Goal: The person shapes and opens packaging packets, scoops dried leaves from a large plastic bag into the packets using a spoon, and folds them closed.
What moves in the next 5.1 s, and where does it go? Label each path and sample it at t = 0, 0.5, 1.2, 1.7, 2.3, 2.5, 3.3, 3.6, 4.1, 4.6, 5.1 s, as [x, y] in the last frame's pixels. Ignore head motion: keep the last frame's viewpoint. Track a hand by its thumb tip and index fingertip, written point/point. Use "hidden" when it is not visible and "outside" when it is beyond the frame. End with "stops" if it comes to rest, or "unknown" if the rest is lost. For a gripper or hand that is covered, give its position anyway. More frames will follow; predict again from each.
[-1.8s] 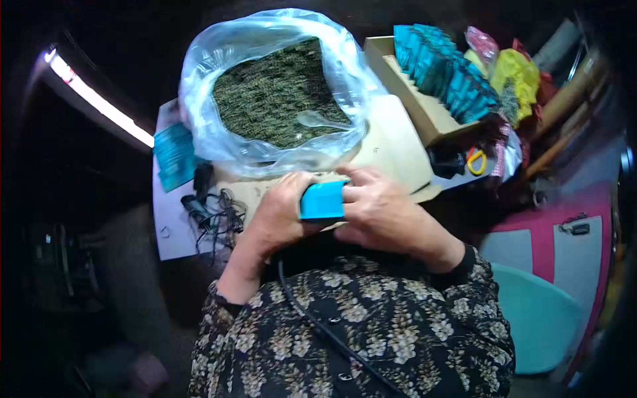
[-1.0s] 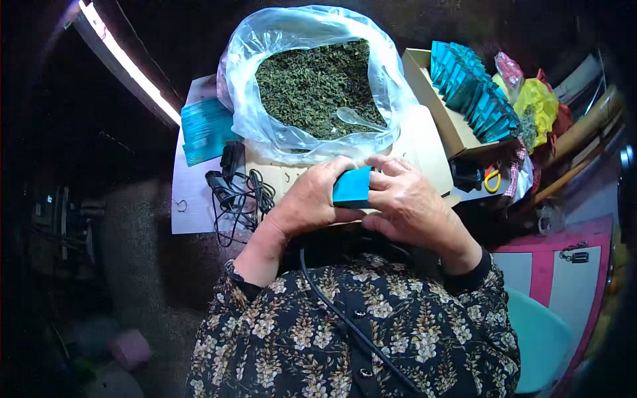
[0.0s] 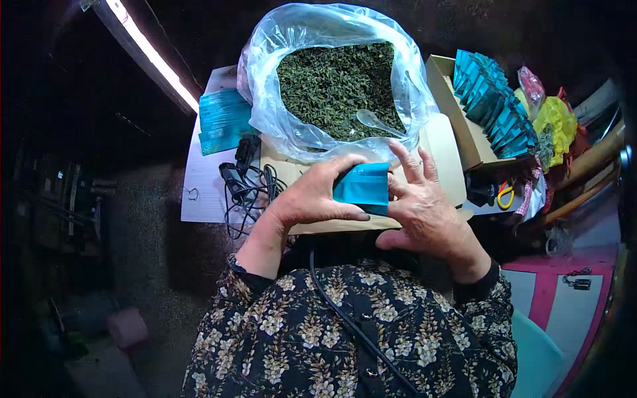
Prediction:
teal foil packet: [362, 187] [361, 187] [362, 186] [359, 182] [355, 179] [356, 177] [352, 175] [356, 174] [335, 168] [331, 168] [337, 176]
clear plastic spoon: [373, 120] [373, 120] [373, 120] [373, 120] [373, 120] [373, 120] [373, 120] [373, 120] [372, 121] [363, 120] [357, 119]
left hand: [365, 223]/[372, 165] [366, 221]/[369, 170] [372, 223]/[373, 170] [371, 218]/[371, 167] [366, 214]/[368, 165] [369, 210]/[368, 160] [365, 206]/[362, 159] [366, 205]/[363, 159] [352, 197]/[341, 150] [344, 199]/[335, 150] [347, 203]/[342, 161]
right hand: [381, 241]/[369, 204] [384, 235]/[369, 201] [383, 225]/[361, 193] [384, 211]/[369, 189] [383, 209]/[372, 188] [384, 207]/[374, 186] [384, 208]/[376, 184] [400, 178]/[399, 152] [392, 132]/[394, 131] [384, 126]/[378, 121] [377, 118]/[368, 120]

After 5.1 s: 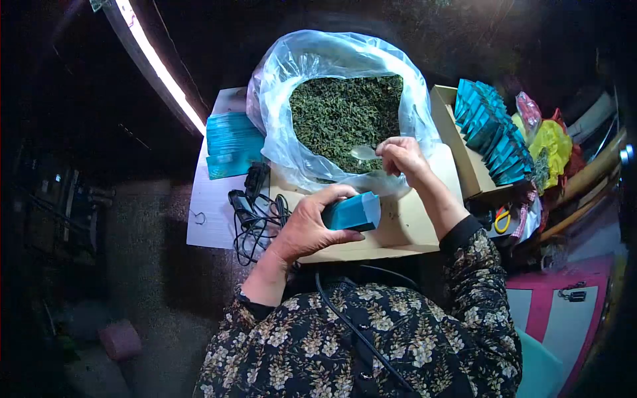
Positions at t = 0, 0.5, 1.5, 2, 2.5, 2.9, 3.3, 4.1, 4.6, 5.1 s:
teal foil packet: [352, 213] [354, 214] [335, 156] [334, 144] [333, 144] [333, 144] [332, 141] [346, 130] [345, 133] [349, 137]
clear plastic spoon: [367, 153] [358, 166] [354, 128] [369, 122] [366, 137] [344, 130] [376, 140] [369, 111] [380, 115] [373, 131]
left hand: [361, 238]/[356, 198] [362, 243]/[360, 201] [349, 176]/[334, 147] [346, 160]/[327, 137] unknown
right hand: [385, 153]/[377, 154] [365, 149]/[363, 158] [366, 114]/[359, 119] [385, 113]/[379, 120] [383, 126]/[379, 133] [352, 143]/[353, 139] [389, 117]/[390, 129] [384, 102]/[378, 107] [402, 106]/[395, 111] [390, 119]/[388, 127]

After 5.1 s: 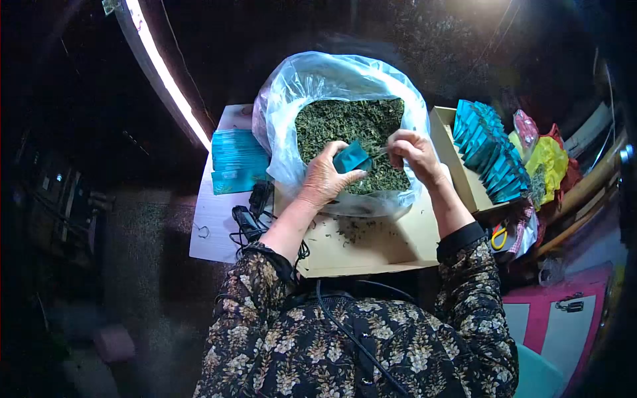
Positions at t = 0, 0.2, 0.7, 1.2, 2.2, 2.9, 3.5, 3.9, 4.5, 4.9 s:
teal foil packet: [351, 159] [352, 158] [347, 155] [344, 154] [345, 156] [343, 156] [349, 162] [346, 171] [338, 179] [335, 179]
clear plastic spoon: [375, 154] [363, 151] [387, 138] [376, 147] [375, 149] [349, 138] [354, 149] [348, 153] [340, 158] [335, 161]
left hand: [363, 175]/[346, 147] [366, 176]/[349, 148] [362, 172]/[344, 144] [359, 170]/[341, 145] [360, 171]/[343, 146] [362, 173]/[345, 143] [364, 181]/[348, 144] [369, 181]/[358, 149] [345, 199]/[333, 161] [341, 199]/[333, 168]
right hand: [392, 142]/[389, 150] [371, 149]/[373, 151] [404, 135]/[402, 142] [392, 136]/[388, 141] [396, 141]/[390, 147] [361, 155]/[363, 152] [363, 154]/[363, 154] [350, 162]/[350, 161] [347, 162]/[344, 163] [347, 160]/[345, 158]

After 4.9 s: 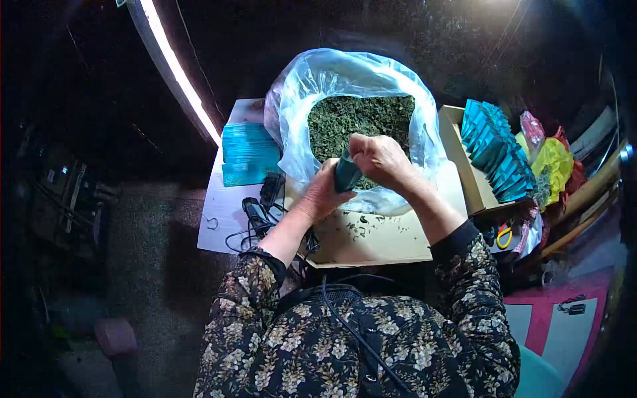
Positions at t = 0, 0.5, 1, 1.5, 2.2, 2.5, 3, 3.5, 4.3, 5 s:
teal foil packet: [346, 173] [348, 171] [348, 167] [346, 166] [350, 164] [351, 165] [349, 167] [353, 166] [387, 178] [441, 202]
clear plastic spoon: [348, 155] [359, 156] [396, 162] [380, 159] [384, 141] [384, 146] [362, 154] [390, 157] [389, 164] [388, 171]
left hand: [352, 194]/[344, 163] [352, 191]/[342, 164] [354, 190]/[343, 161] [354, 188]/[341, 160] [353, 189]/[339, 160] [355, 189]/[341, 160] [356, 190]/[341, 160] [363, 192]/[349, 160] [395, 214]/[399, 180] [422, 243]/[431, 204]
right hand: [360, 155]/[358, 153] [372, 158]/[371, 156] [412, 147]/[408, 152] [387, 145]/[384, 149] [397, 142]/[393, 142] [400, 148]/[395, 148] [375, 167]/[377, 166] [406, 165]/[401, 159] [390, 202]/[401, 163] [430, 214]/[446, 196]

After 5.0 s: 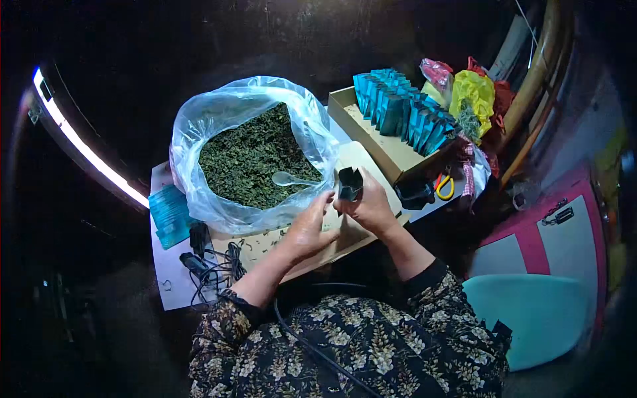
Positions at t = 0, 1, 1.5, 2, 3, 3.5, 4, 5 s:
teal foil packet: [349, 186] [398, 117] [400, 114] [399, 117] stops
teal foil packet: hidden hidden hidden hidden hidden hidden [179, 227] [163, 234]
left hand: [339, 234]/[332, 194] [323, 256]/[325, 227] [320, 256]/[321, 232] [321, 258]/[321, 235] [321, 259]/[321, 236] [257, 251]/[253, 223] [176, 240]/[164, 223] [164, 232]/[161, 232]
right hand: [335, 204]/[346, 180] [389, 117]/[405, 111] [381, 118]/[406, 111] [384, 125]/[403, 122] [384, 136]/[384, 136] [379, 131]/[381, 128] [360, 177]/[354, 171] [349, 203]/[343, 194]

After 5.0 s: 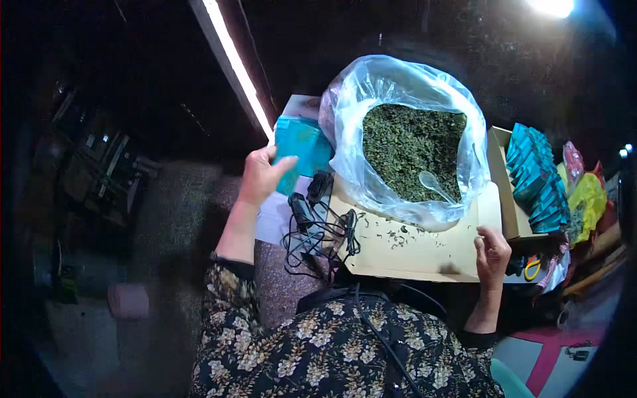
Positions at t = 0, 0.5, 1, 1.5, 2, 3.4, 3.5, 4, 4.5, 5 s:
teal foil packet: [293, 165] [410, 235] [426, 244] [423, 241] [422, 241] [427, 246] [426, 245] [426, 246] stops
left hand: [296, 164]/[290, 162] [410, 245]/[406, 233] [425, 269]/[433, 249] [426, 263]/[435, 239] [422, 257]/[429, 233] [420, 256]/[427, 240] [421, 256]/[428, 238] [416, 261]/[432, 237] [415, 266]/[427, 245] [407, 268]/[418, 251]
right hand: [478, 239]/[479, 229] [437, 226]/[442, 214] [446, 234]/[451, 225] [448, 242]/[449, 225] [436, 247]/[443, 232] [444, 262]/[449, 250] [444, 265]/[450, 249] [437, 276]/[441, 253] [431, 279]/[433, 257] [433, 281]/[439, 256]

